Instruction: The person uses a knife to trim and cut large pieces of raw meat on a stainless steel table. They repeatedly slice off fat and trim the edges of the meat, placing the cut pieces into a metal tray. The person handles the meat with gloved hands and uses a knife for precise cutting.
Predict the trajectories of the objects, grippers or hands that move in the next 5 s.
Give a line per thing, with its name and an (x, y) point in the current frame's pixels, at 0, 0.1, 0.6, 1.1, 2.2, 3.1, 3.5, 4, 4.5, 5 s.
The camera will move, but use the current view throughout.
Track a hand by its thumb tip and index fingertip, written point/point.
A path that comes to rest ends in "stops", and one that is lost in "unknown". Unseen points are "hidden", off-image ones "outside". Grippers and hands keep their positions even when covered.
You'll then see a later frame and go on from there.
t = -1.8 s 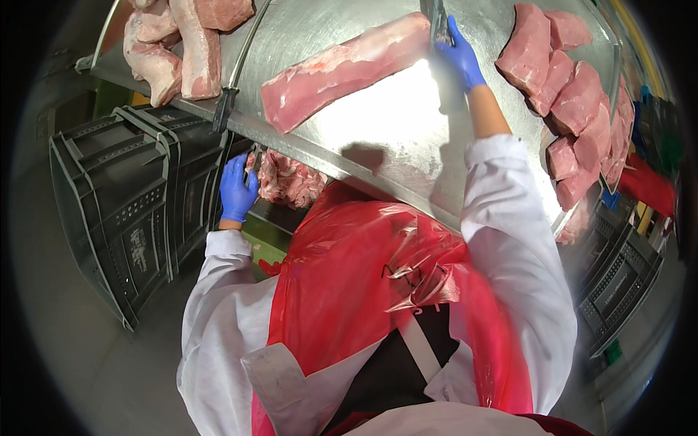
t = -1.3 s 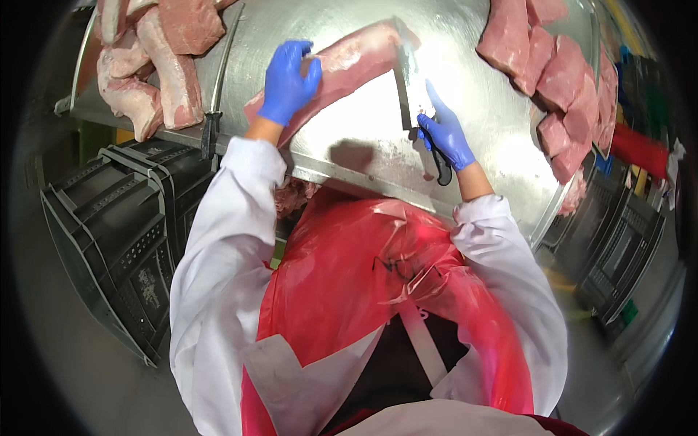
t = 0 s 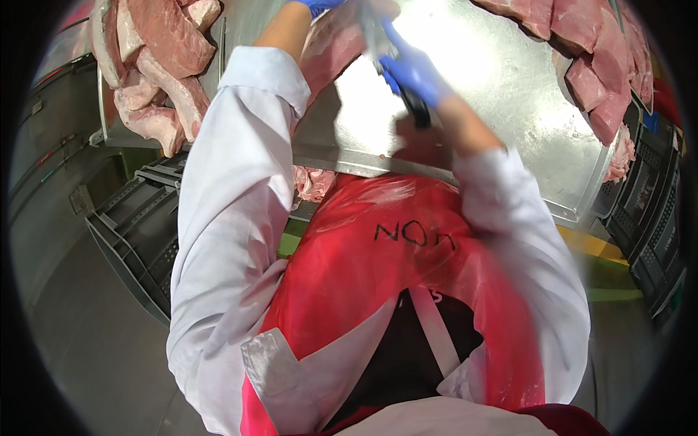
large black-handled knife: (387, 60) (390, 66) (376, 44) (361, 67) (341, 132) (366, 94) (353, 112) (317, 123) (404, 59) (410, 8)
long lean pork loin: (333, 46) (332, 51) (321, 59) (312, 65) (297, 62) (324, 67) (301, 86) (225, 156) stops
left hand: outside outside outside outside outside (309, 38)/(306, 36) (286, 44)/(287, 30) (192, 87)/(182, 71) (263, 188)/(253, 170) (397, 115)/(384, 94)
right hand: (382, 51)/(384, 16) (384, 59)/(387, 25) (361, 32)/(365, 3) (355, 66)/(357, 31) (346, 133)/(343, 92) (360, 89)/(341, 59) (356, 113)/(336, 82) (335, 135)/(313, 103) (422, 90)/(409, 38) (429, 52)/(424, 7)

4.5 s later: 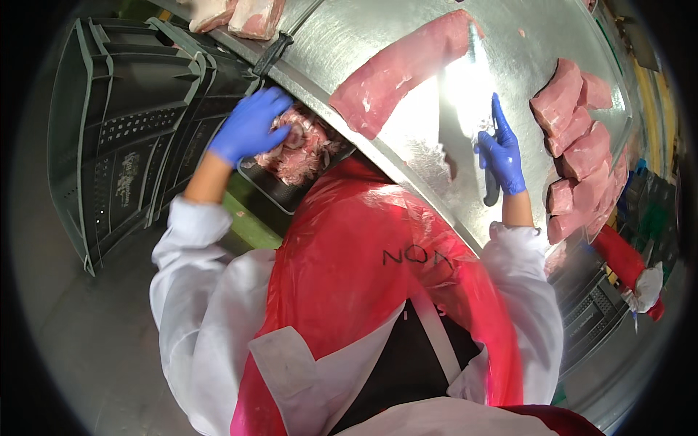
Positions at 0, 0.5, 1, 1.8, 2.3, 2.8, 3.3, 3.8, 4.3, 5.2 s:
large black-handled knife: (481, 109) (502, 81) (444, 42) (532, 103) (467, 40) (457, 56) (423, 48) (468, 99) (441, 69) (520, 132)
long lean pork loin: (401, 65) (401, 65) (401, 65) (470, 90) (469, 91) (474, 92) (475, 84) (492, 87) (494, 93) (519, 117)
thin strip of meat trimming: hidden hidden hidden hidden hidden hidden hidden (434, 70) (409, 61) hidden
left hand: (284, 126)/(284, 103) (436, 140)/(435, 119) (392, 107)/(386, 97) (444, 64)/(444, 71) (436, 59)/(434, 67) (431, 51)/(434, 57) (428, 54)/(430, 59) (411, 56)/(408, 60) (390, 52)/(387, 55) (459, 77)/(466, 54)
right hand: (480, 137)/(493, 100) (492, 116)/(510, 87) (461, 59)/(442, 32) (545, 136)/(539, 100) (478, 70)/(472, 38) (464, 65)/(457, 37) (466, 83)/(445, 57) (482, 119)/(468, 91) (469, 113)/(458, 82) (511, 145)/(519, 143)

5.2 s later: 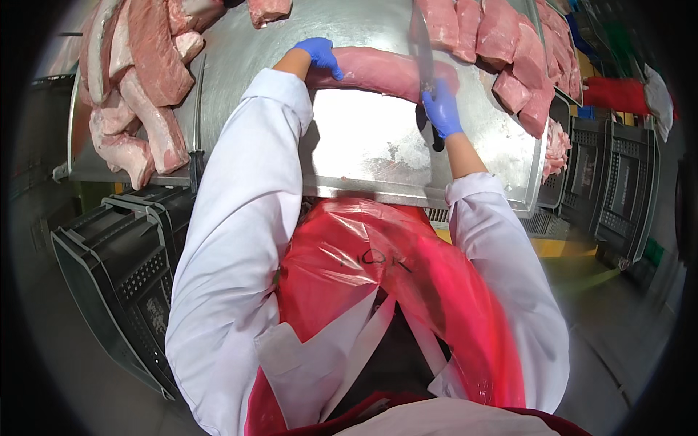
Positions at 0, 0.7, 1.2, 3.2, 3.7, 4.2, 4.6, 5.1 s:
large black-handled knife: (425, 72) (404, 155) (486, 152) (488, 146) (486, 145) (480, 135) (477, 122) (474, 121)
half portion of pork loin: hidden (315, 85) outside outside stops
fat-covered pork loin: (101, 49) (101, 49) (101, 49) (111, 15) (112, 15) outside (270, 19) (411, 22)
left hand: (339, 74)/(334, 50) (331, 86)/(311, 72) (445, 7)/outside (110, 67)/(89, 75) (109, 74)/(105, 73) (170, 45)/(154, 45) (253, 81)/(240, 35) (336, 73)/(312, 26)
right hand: (426, 90)/(433, 82) (422, 177)/(422, 142) (484, 184)/(499, 154) (479, 159)/(489, 141) (479, 160)/(491, 142) (473, 147)/(486, 131) (469, 145)/(478, 129) (466, 143)/(475, 126)

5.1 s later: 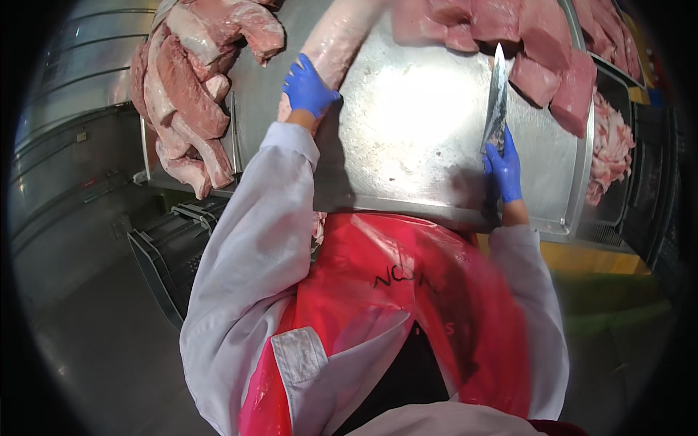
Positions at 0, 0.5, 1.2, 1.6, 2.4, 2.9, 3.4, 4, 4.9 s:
large black-handled knife: (496, 118) (492, 126) (386, 50) (378, 40) (384, 44) (370, 71) (379, 133) (436, 223) (471, 105)
fat-covered pork loin: (333, 46) (319, 65) (356, 65) (340, 66) (332, 76) (329, 99) (328, 127) (339, 137) (346, 93)
left hand: (334, 94)/(297, 58) (286, 68)/(289, 64) (345, 74)/(307, 48) (343, 70)/(319, 38) (346, 65)/(329, 31) (349, 105)/(327, 70) (337, 100)/(317, 69) (355, 83)/(312, 67) (357, 42)/(348, 43)
right hand: (487, 146)/(501, 123) (482, 145)/(494, 123) (379, 45)/(383, 17) (357, 13)/outside (364, 35)/(366, 19) (367, 78)/(365, 45) (377, 135)/(373, 100) (447, 249)/(448, 206) (474, 133)/(486, 91)

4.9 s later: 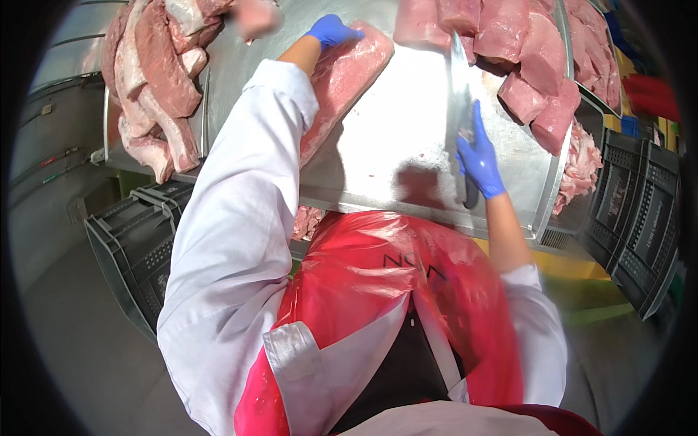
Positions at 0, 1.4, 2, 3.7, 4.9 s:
large black-handled knife: (461, 114) (351, 115) (355, 62) (311, 106) (345, 66)
fat-covered pork loin: (341, 82) (295, 81) (308, 102) (291, 112) (324, 98)
long ragged meat trimming: hidden (255, 62) (302, 70) hidden hidden
left hand: (357, 33)/(346, 32) (230, 65)/(223, 62) (294, 73)/(296, 63) unknown
right hand: (461, 141)/(478, 103) (361, 128)/(354, 90) (357, 69)/(355, 38) (309, 114)/(301, 82) (351, 84)/(338, 46)

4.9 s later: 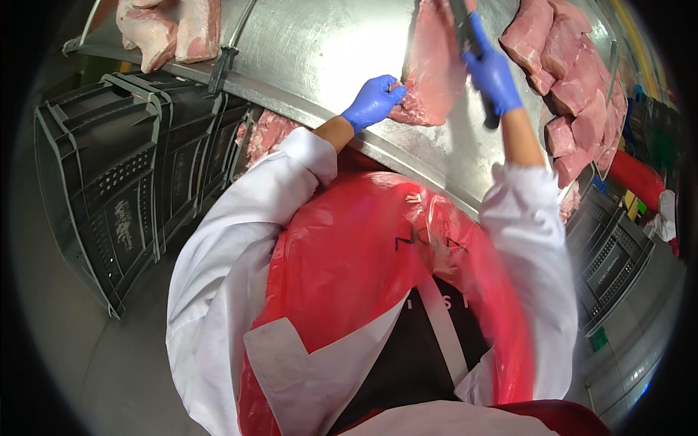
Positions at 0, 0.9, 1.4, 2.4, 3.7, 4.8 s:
large black-handled knife: (469, 39) (444, 120) (455, 154) (452, 161) (509, 153) (462, 18)
fat-covered pork loin: (433, 52) (464, 69) (465, 74) (460, 61) (445, 50) (433, 61)
small fatty meat trimming: (401, 104) (432, 107) (435, 110) (425, 103) hidden hidden
left hand: (405, 91)/(401, 96) (426, 101)/(425, 101) (424, 97)/(424, 97) (420, 92)/(411, 92) (410, 14)/(467, 14) (442, 120)/(407, 67)
right hand: (466, 57)/(473, 20) (445, 145)/(454, 109) (461, 176)/(469, 146) (459, 193)/(465, 160) (489, 172)/(521, 157) (452, 19)/outside

